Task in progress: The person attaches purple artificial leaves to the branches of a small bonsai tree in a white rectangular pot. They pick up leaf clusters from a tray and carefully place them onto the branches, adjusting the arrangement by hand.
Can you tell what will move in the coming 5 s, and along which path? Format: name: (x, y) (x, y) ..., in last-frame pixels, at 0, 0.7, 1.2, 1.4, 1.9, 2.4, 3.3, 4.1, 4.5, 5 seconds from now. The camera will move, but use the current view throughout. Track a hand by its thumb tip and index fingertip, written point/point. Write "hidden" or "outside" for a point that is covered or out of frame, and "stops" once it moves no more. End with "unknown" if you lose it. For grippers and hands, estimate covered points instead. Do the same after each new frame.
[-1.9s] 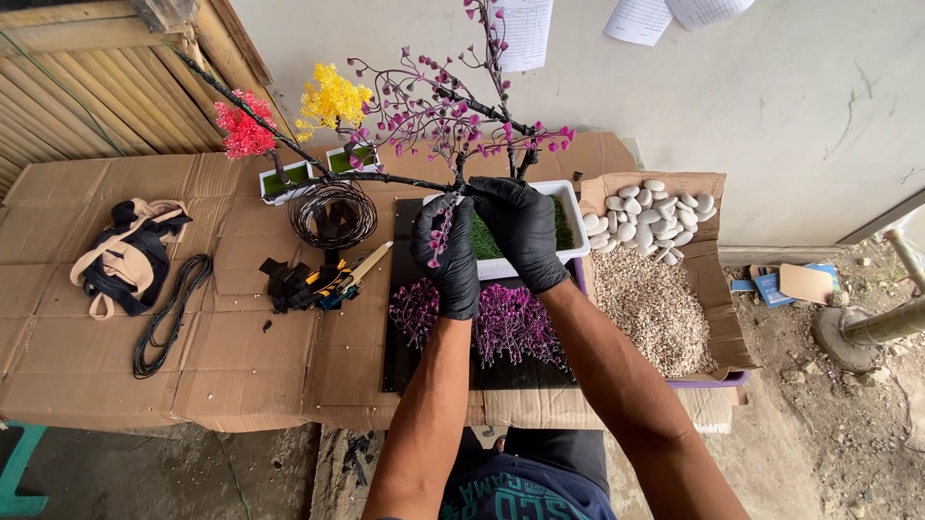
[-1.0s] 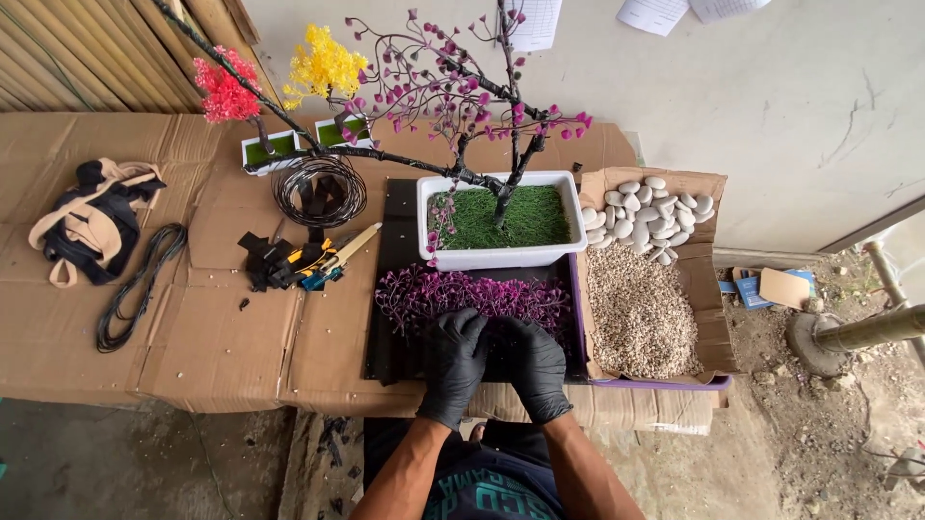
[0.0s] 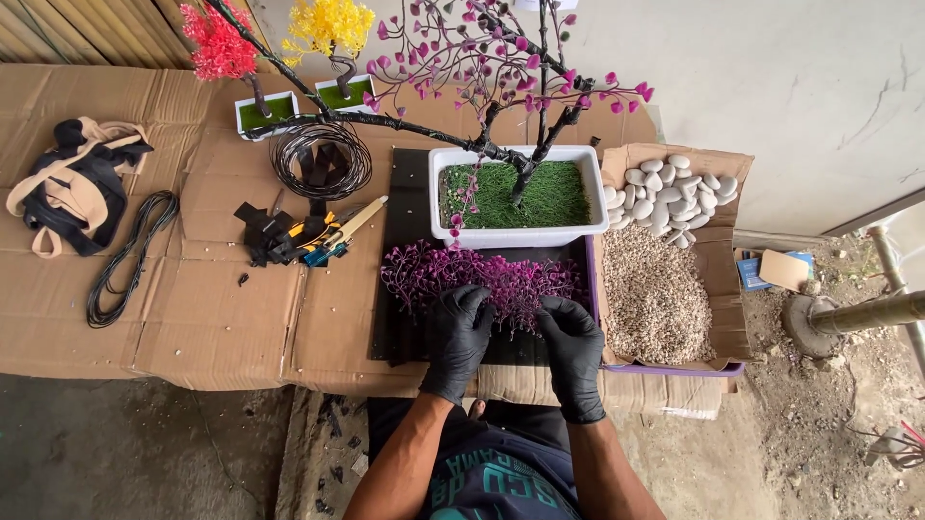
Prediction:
purple leaf sprig: hidden hidden hidden hidden hidden hidden (506, 316) (481, 336) (498, 333) (509, 315)
left hand: (491, 304)/(491, 295) (488, 300)/(487, 288) (490, 279)/(479, 263) (482, 281)/(475, 273) (451, 280)/(454, 265) (455, 283)/(461, 272) (504, 339)/(502, 326) (516, 352)/(511, 335) (510, 351)/(513, 341) (517, 342)/(519, 327)
right hand: (534, 311)/(544, 300) (553, 308)/(568, 302) (545, 313)/(556, 308) (559, 305)/(565, 303) (560, 312)/(569, 309) (524, 315)/(526, 299) (527, 325)/(528, 320) (511, 356)/(515, 352) (508, 361)/(511, 356) (534, 310)/(531, 307)

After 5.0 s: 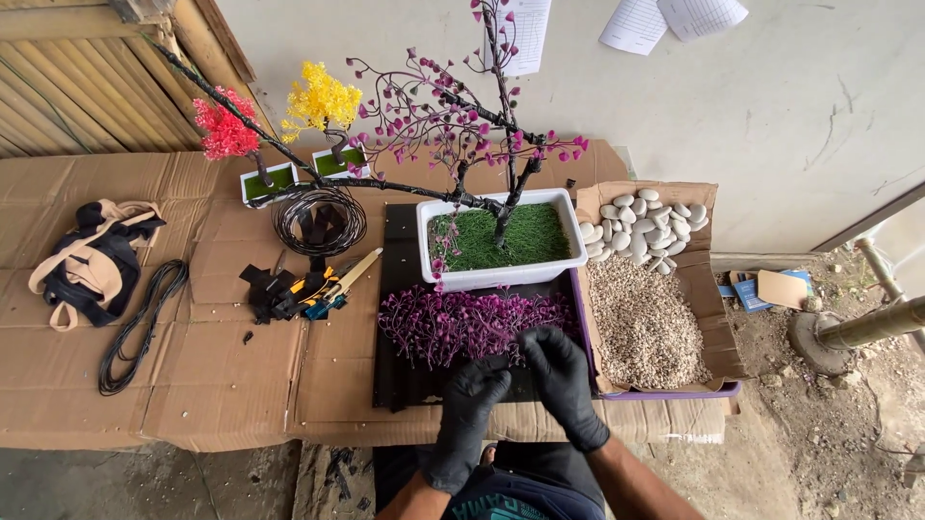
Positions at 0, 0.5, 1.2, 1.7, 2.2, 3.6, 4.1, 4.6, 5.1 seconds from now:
purple leaf sprig: (499, 351) (464, 301) (444, 243) (442, 243) stops
left hand: (508, 377)/(510, 362) (487, 294)/(484, 291) (474, 232)/(466, 225) (473, 215)/(465, 210) (480, 218)/(471, 207) (480, 211)/(471, 209) stops
right hand: (522, 344)/(519, 342) (491, 285)/(490, 284) (490, 208)/(487, 195) (483, 205)/(487, 199) stops

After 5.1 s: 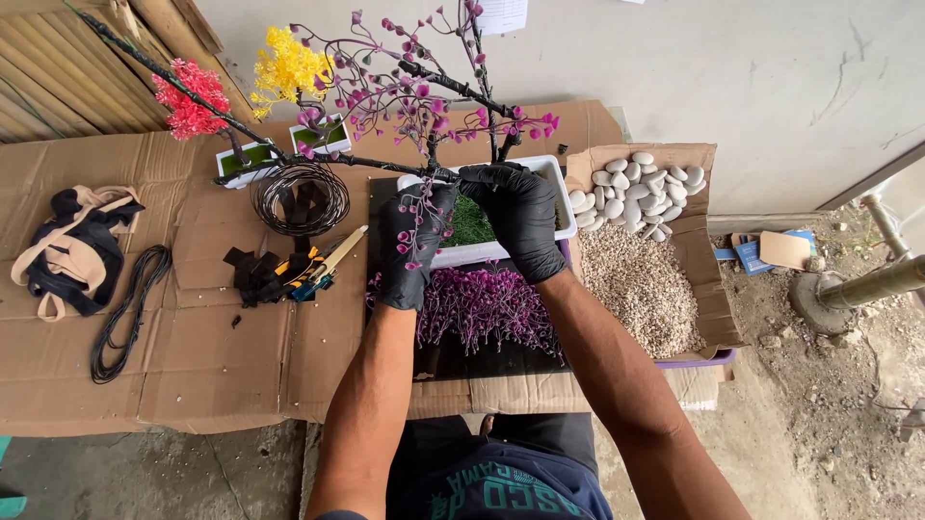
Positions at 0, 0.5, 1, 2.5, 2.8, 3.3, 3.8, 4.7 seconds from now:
purple leaf sprig: hidden hidden hidden (535, 267) (526, 277) (499, 294) (471, 311) (440, 311)
left hand: (456, 183)/(445, 184) (457, 180)/(442, 179) (456, 176)/(444, 176) (473, 349)/(468, 341) (491, 332)/(488, 320) (502, 328)/(499, 314) (483, 325)/(490, 318) (472, 332)/(472, 325)
right hand: (457, 183)/(462, 172) (455, 183)/(460, 173) (456, 182)/(461, 174) (529, 290)/(537, 273) (521, 289)/(523, 277) (496, 301)/(507, 286) (498, 337)/(505, 327) (481, 327)/(478, 331)

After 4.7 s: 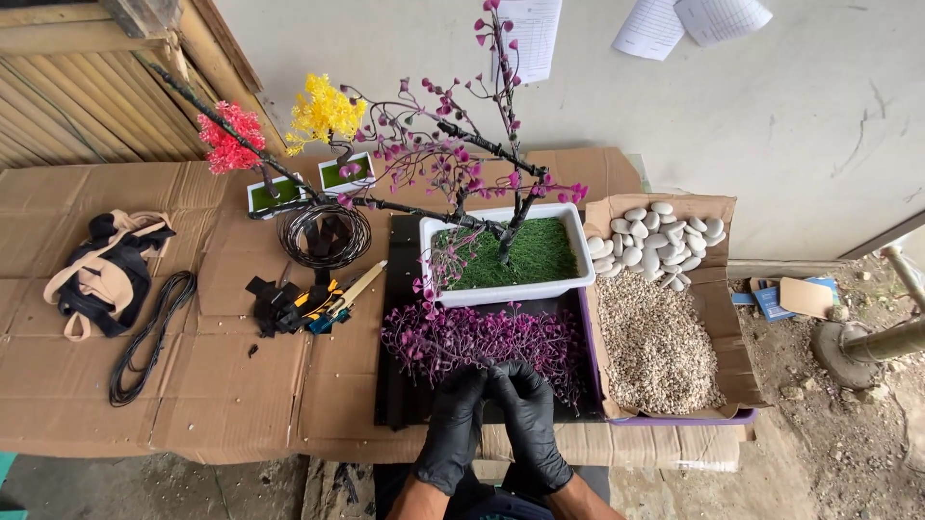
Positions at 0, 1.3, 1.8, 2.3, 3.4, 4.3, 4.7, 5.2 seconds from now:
purple leaf sprig: (455, 354) (402, 252) (447, 247) (459, 252) (453, 259) stops
left hand: (486, 376)/(486, 369) (404, 264)/(405, 253) (449, 213)/(453, 212) (471, 218)/(473, 217) (472, 227)/(469, 221) (462, 216)/(455, 206) (463, 219)/(454, 207) (458, 221)/(448, 207)
right hand: (495, 372)/(492, 376) (540, 371)/(539, 363) (491, 249)/(504, 231) (491, 228)/(500, 215) stops

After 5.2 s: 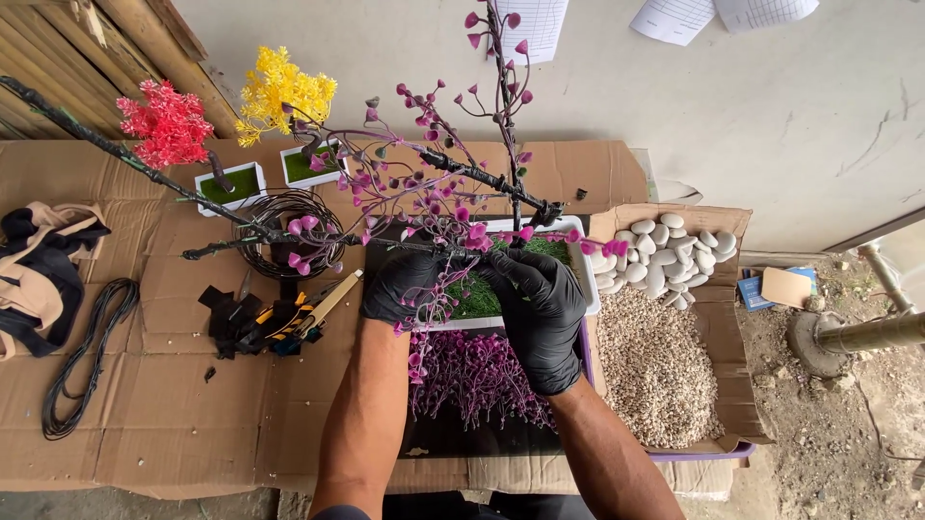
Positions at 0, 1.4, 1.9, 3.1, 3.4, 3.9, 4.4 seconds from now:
left hand: (443, 232)/(431, 215) (436, 235)/(423, 212) (437, 257)/(435, 245) (480, 448)/(475, 424) (478, 448)/(471, 419) (481, 452)/(477, 420) (471, 420)/(469, 427)
right hand: (485, 267)/(494, 256) (491, 264)/(500, 256) (498, 290)/(507, 270) (540, 390)/(524, 388) (531, 396)/(531, 385) (557, 425)/(553, 398) (566, 388)/(576, 374)

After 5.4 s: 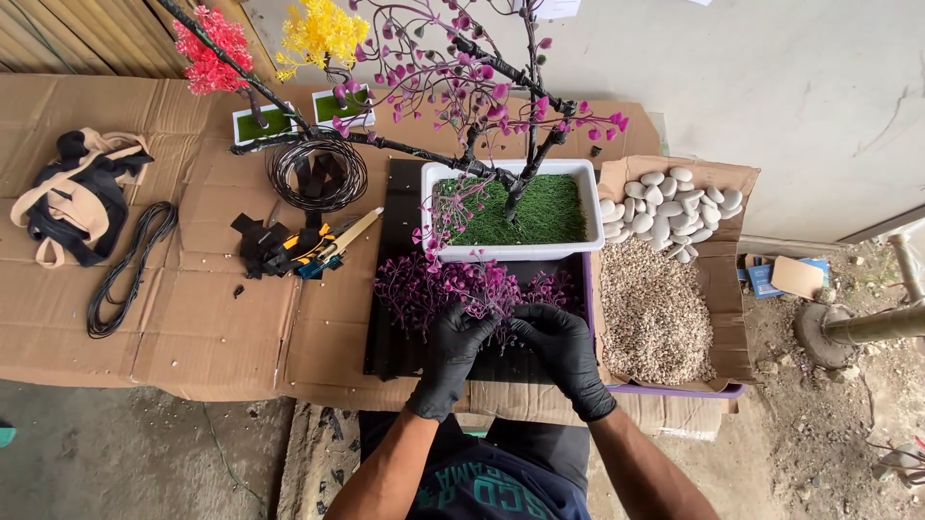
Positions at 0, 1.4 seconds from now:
purple leaf sprig: (491, 296) (543, 300)
left hand: (502, 310)/(489, 288) (475, 317)/(466, 290)
right hand: (502, 325)/(509, 312) (541, 330)/(542, 327)

